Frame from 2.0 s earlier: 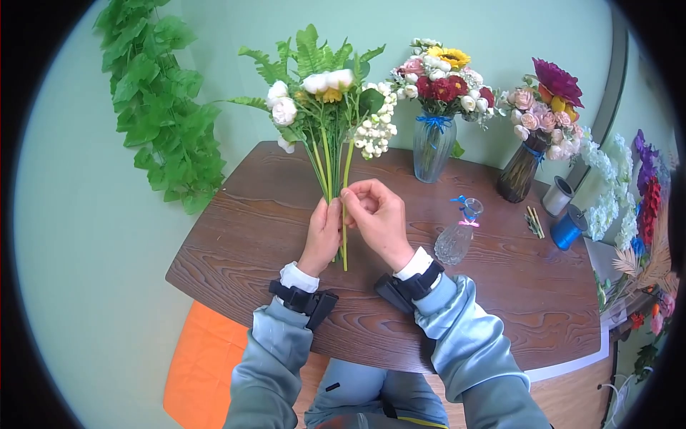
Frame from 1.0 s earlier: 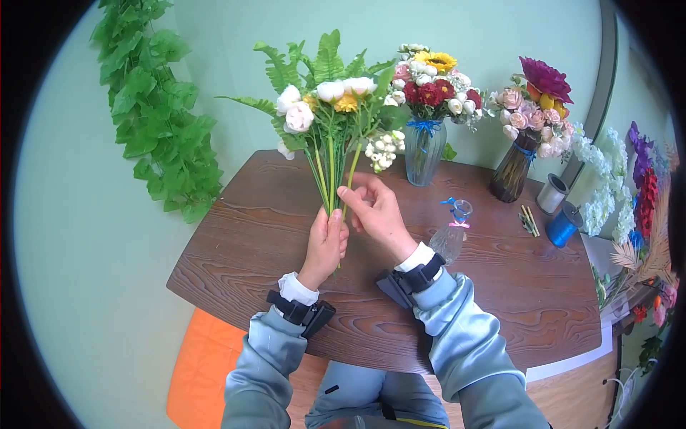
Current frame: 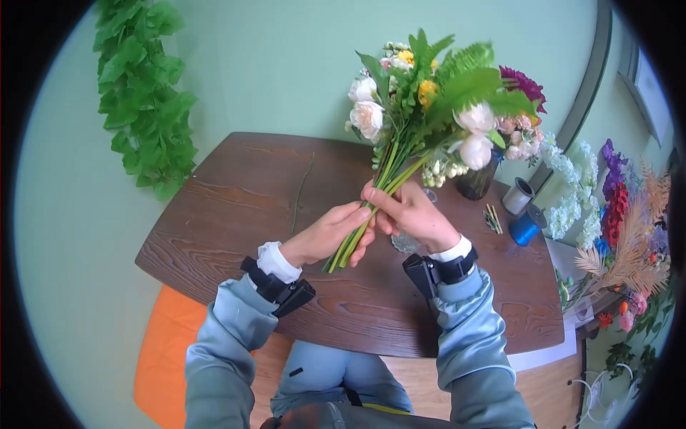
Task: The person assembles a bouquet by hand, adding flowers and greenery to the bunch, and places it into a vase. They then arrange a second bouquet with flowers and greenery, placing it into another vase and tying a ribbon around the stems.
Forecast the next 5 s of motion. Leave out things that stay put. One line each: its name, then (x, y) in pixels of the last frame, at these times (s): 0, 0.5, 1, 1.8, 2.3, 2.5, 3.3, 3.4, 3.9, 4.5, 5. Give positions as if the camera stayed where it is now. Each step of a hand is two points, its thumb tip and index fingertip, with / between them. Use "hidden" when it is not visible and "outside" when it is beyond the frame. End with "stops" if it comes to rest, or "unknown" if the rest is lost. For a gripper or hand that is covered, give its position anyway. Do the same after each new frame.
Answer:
bouquet of white flowers, berries and ferns: (427, 123) (479, 128) (524, 97) (507, 76) (498, 83) (497, 82) (485, 79) (485, 79) (490, 77) (490, 76) (488, 83)
left hand: (368, 209)/(373, 227) (419, 202)/(420, 215) (438, 176)/(453, 190) (445, 174)/(442, 180) (450, 177)/(445, 177) (450, 179)/(441, 183) (444, 188)/(438, 187) (444, 190)/(439, 189) (445, 188)/(439, 187) (443, 186)/(440, 185) (442, 193)/(438, 192)
right hand: (368, 190)/(367, 207) (417, 186)/(415, 201) (474, 136)/(482, 168) (465, 128)/(468, 140) (462, 127)/(464, 139) (460, 126)/(463, 140) (452, 130)/(456, 139) (452, 131)/(456, 139) (454, 128)/(455, 139) (453, 128)/(455, 136) (452, 136)/(455, 146)

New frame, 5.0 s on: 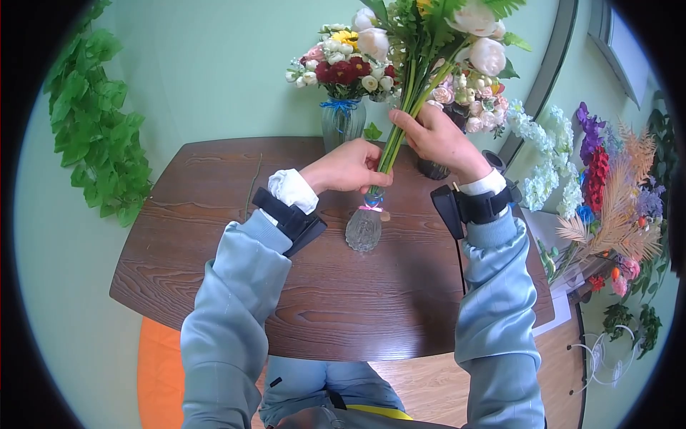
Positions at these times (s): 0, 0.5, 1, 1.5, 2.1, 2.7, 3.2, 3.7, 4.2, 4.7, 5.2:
bouquet of white flowers, berries and ferns: (431, 49) (420, 56) (418, 59) (438, 51) (433, 51) (417, 52) (403, 64) (396, 95) (395, 92) (396, 97) (385, 121)
left hand: (390, 182)/(386, 180) (382, 191)/(383, 186) (380, 188)/(374, 178) (383, 180)/(377, 170) (383, 182)/(379, 176) (379, 186)/(373, 178) (379, 193)/(379, 185) (376, 191)/(372, 186) (373, 192)/(372, 178) (372, 195)/(376, 188) (377, 201)/(375, 193)
right hand: (393, 115)/(399, 126) (386, 126)/(394, 130) (385, 127)/(395, 132) (390, 117)/(400, 125) (389, 120)/(399, 129) (382, 122)/(392, 126) (373, 138)/(388, 143) (364, 170)/(376, 169) (369, 158)/(381, 154) (375, 157)/(388, 160) (373, 183)/(385, 172)

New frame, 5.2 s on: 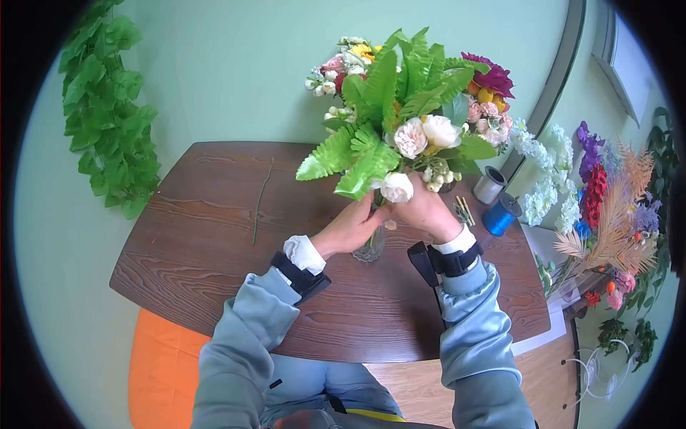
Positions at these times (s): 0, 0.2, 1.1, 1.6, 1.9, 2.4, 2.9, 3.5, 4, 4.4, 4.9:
small clear textured glass vase: (370, 243) (370, 244) (354, 238) (354, 251) (351, 247) (353, 247) (357, 250) (369, 242) stops
blue ribbon bow: hidden hidden (350, 206) (356, 224) (363, 217) (362, 217) (369, 221) (385, 219) (378, 218) (386, 224) (387, 218)
small pink ribbon: hidden hidden (364, 215) (374, 226) (376, 219) hidden hidden hidden hidden hidden hidden
left hand: (388, 209)/(386, 201) (390, 222)/(387, 198) (361, 230)/(351, 206) (360, 249)/(354, 220) (359, 251)/(357, 222) (360, 250)/(359, 223) (361, 258)/(361, 228) (358, 251)/(358, 228) (322, 192)/(321, 183) (391, 141)/(379, 99) (370, 108)/(387, 95)
right hand: (385, 192)/(396, 182) (386, 194)/(398, 185) (358, 224)/(368, 216) (363, 231)/(360, 210) (363, 225)/(365, 202) (366, 227)/(363, 205) (365, 227)/(372, 210) (374, 224)/(376, 205) (374, 224)/(374, 207) (372, 224)/(366, 205) (368, 224)/(379, 216)

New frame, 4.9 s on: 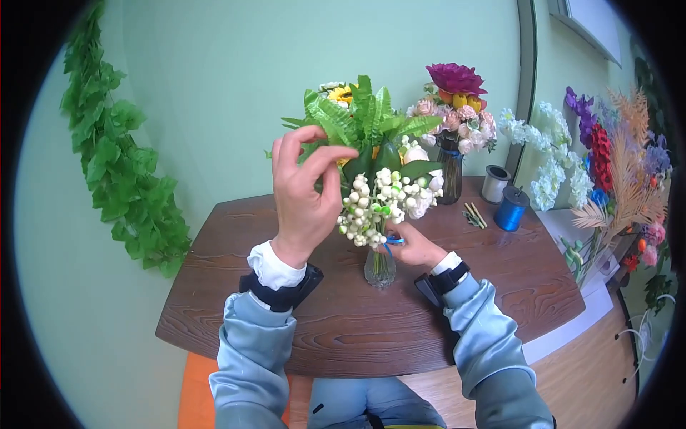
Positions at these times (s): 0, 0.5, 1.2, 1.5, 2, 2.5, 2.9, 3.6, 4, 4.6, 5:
bouquet of white flowers, berries and ferns: (373, 172) (374, 171) (370, 169) (364, 164) (360, 166) (347, 164) (343, 163) (329, 166) (293, 167) (286, 188) (286, 190)
small clear textured glass vase: (379, 265) (380, 265) (379, 265) (377, 262) (374, 262) (366, 263) (362, 263) (352, 264) (325, 255) (314, 254) (313, 253)
blue ribbon bow: (389, 240) (387, 241) (385, 241) (380, 239) (380, 241) (369, 238) (366, 238) (355, 237) (323, 228) (309, 228) (310, 227)
left hand: (331, 157)/(340, 143) (338, 173)/(335, 161) (330, 171)/(336, 163) (305, 189)/(294, 166) (365, 247)/(365, 232) (363, 251)/(357, 234) (363, 251)/(356, 232) (349, 248)/(347, 233) (321, 238)/(318, 227) (310, 237)/(304, 217) (300, 234)/(298, 221)
right hand: (374, 249)/(384, 241) (373, 249)/(381, 239) (376, 249)/(371, 236) (372, 245)/(377, 232) (379, 251)/(375, 225) (369, 252)/(370, 237) (366, 251)/(363, 235) (358, 252)/(353, 238) (332, 244)/(327, 230) (321, 238)/(316, 214) (321, 236)/(316, 218)

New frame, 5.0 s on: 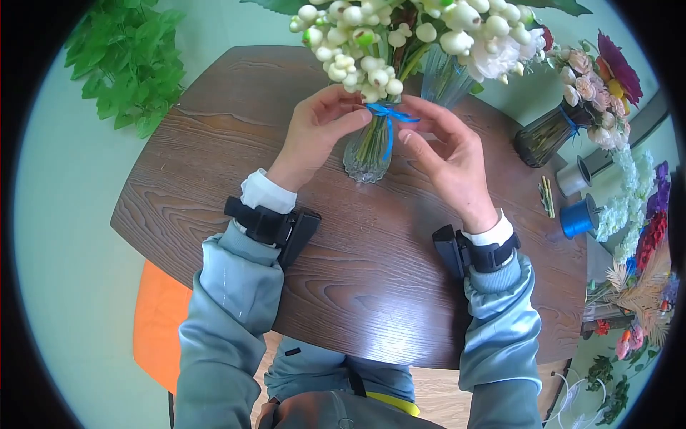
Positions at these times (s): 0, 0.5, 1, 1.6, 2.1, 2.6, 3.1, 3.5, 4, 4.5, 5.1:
small pink ribbon: hidden hidden hidden hidden (370, 102) (381, 122) (377, 122) (379, 121) (382, 122) stops
left hand: (366, 117)/(367, 93) (360, 106)/(362, 94) (353, 99)/(359, 91) (361, 105)/(365, 102) (362, 110)/(364, 110) (373, 124)/(376, 128) (367, 106)/(367, 108) (368, 114)/(368, 108) (369, 118)/(369, 108) (368, 123)/(369, 115) (368, 119)/(369, 118)
right hand: (405, 136)/(406, 103) (409, 133)/(399, 120) (404, 134)/(399, 116) (403, 136)/(396, 117) (411, 129)/(405, 115) (403, 133)/(398, 121) (410, 130)/(404, 113) stops

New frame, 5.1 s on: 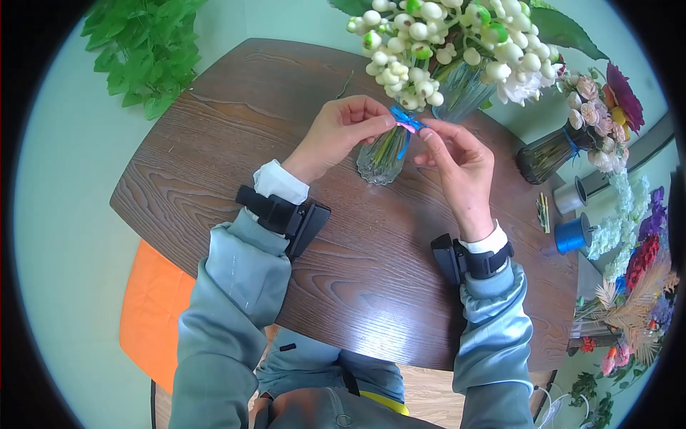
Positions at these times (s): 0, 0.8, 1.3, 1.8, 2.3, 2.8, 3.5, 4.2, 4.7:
left hand: (390, 123)/(390, 123) (389, 114)/(388, 108) (391, 129)/(391, 116) (400, 129)/(398, 121) (393, 121)/(391, 109) stops
right hand: (426, 135)/(422, 125) (420, 132)/(417, 124) (423, 132)/(420, 126) (415, 135)/(413, 128) (411, 136)/(409, 130) (411, 140)/(411, 131) (411, 140)/(410, 134) (416, 135)/(415, 129) (418, 133)/(414, 131)

